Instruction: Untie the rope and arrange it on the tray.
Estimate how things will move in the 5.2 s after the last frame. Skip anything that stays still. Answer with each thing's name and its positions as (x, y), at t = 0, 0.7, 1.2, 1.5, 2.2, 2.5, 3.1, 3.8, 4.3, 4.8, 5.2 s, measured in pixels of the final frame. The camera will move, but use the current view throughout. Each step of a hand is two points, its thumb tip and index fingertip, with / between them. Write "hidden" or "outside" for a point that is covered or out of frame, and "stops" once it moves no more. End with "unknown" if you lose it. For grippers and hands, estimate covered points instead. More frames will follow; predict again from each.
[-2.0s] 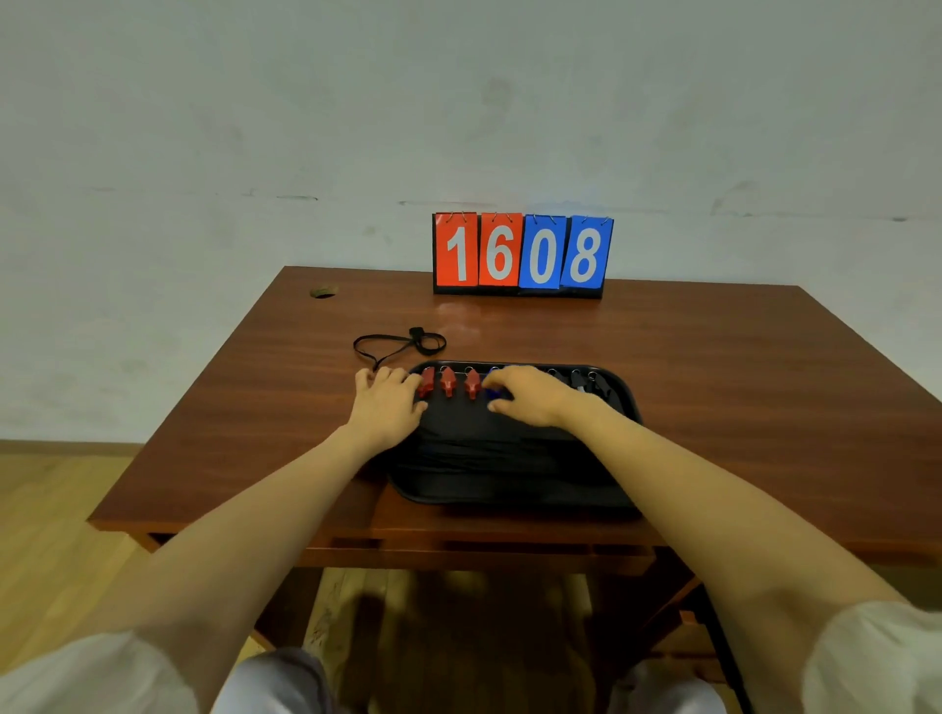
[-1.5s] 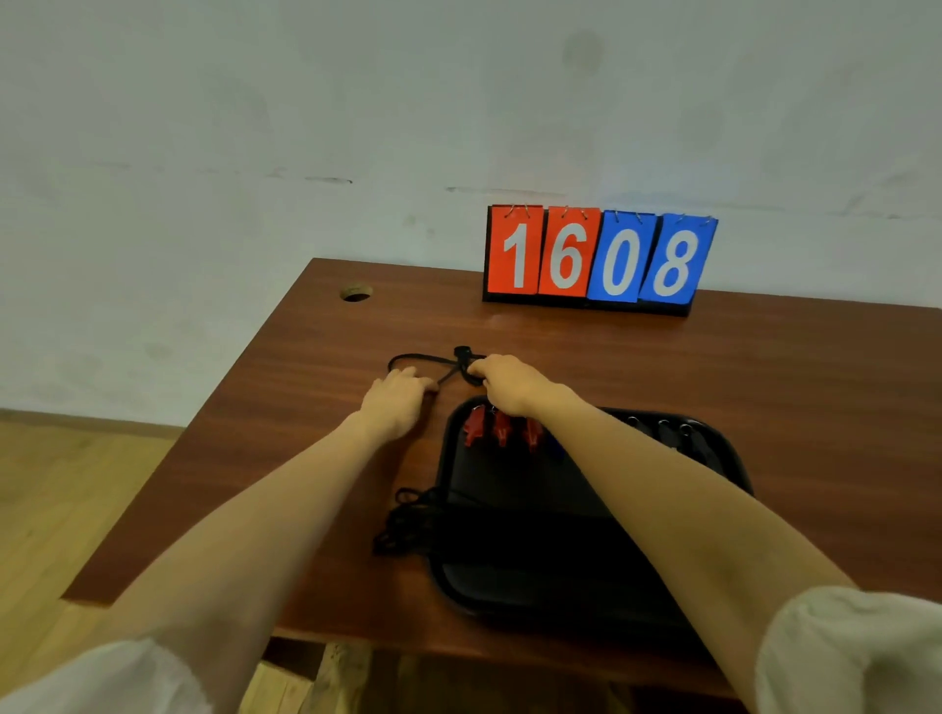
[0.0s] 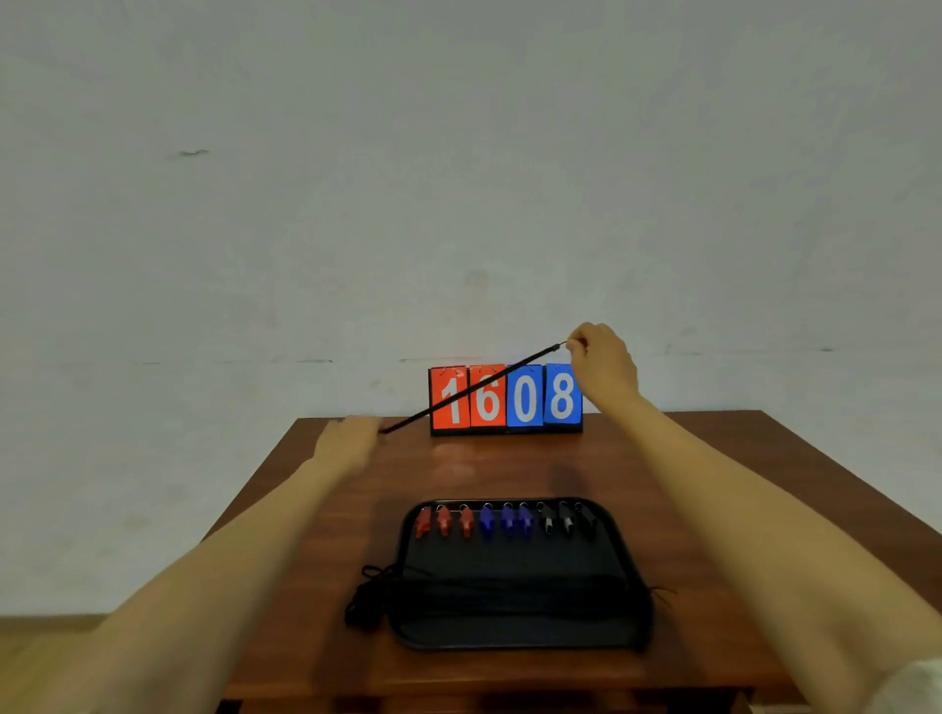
black lanyard rope: (474, 387) (509, 445) (523, 485) (523, 482) (506, 564) (505, 577) (506, 579) hidden hidden hidden hidden
black tray with whistles and ropes: (517, 571) (517, 571) (517, 571) (517, 571) (517, 571) (517, 571) (517, 571) (517, 571) (514, 568) (497, 563) (484, 560)
left hand: (377, 430)/(384, 429) (396, 461)/(390, 472) (420, 472)/(418, 484) (411, 482)/(417, 486) (374, 546)/(376, 557) (383, 557)/(379, 567) (373, 557)/(373, 543) (435, 591)/(435, 564) (501, 650)/(496, 642) (444, 631)/(463, 624) (421, 573)/(404, 566)
right hand: (578, 339)/(574, 349) (648, 425)/(646, 428) (663, 473)/(659, 479) (668, 485)/(664, 493) (634, 550)/(646, 568) (630, 566)/(652, 589) (628, 571)/(634, 576) (624, 573)/(616, 568) (622, 557)/(622, 560) (610, 548)/(620, 554) (587, 532)/(587, 527)

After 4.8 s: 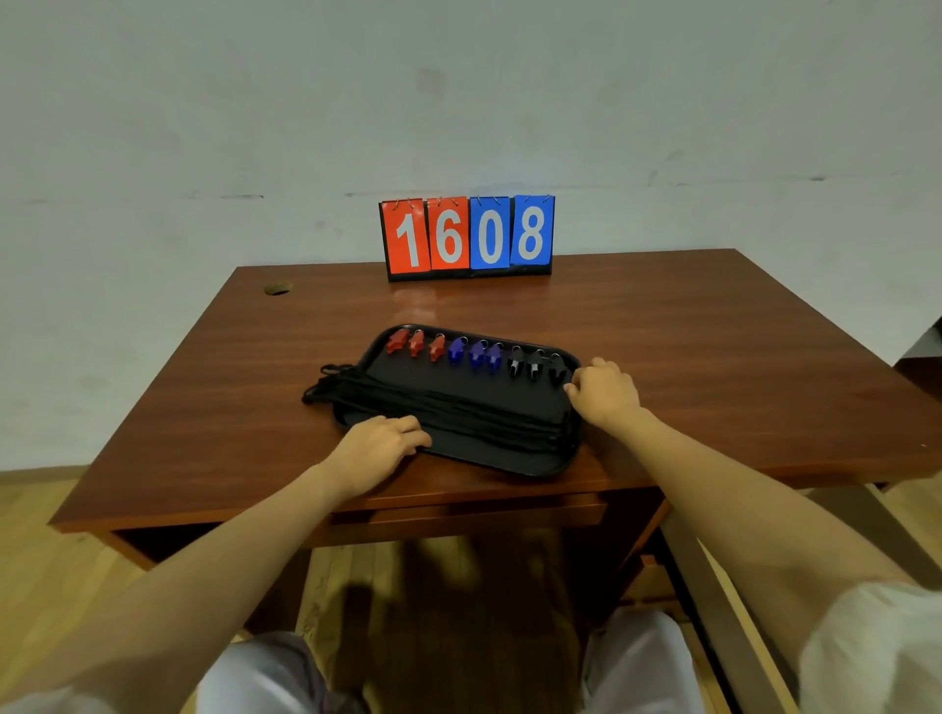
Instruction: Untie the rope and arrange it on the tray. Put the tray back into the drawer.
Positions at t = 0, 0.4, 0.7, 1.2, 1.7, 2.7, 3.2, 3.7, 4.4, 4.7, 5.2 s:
black tray with whistles and ropes: (458, 397) (445, 395) (448, 393) (474, 411) (534, 440) outside outside (891, 695) (854, 625) (830, 615) (807, 627)
left hand: (406, 457)/(424, 450) (380, 409)/(363, 404) (378, 409)/(356, 400) (390, 396)/(385, 376) (445, 420)/(443, 409) (808, 639)/(756, 553) outside/(810, 649) (796, 649)/(768, 600) (782, 590)/(739, 541) (763, 585)/(732, 540) unknown
right hand: (570, 379)/(579, 384) (548, 365)/(549, 362) (536, 355)/(535, 352) (554, 382)/(552, 381) (618, 410)/(616, 401) outside outside outside outside outside/(938, 590) (938, 615)/(922, 603)

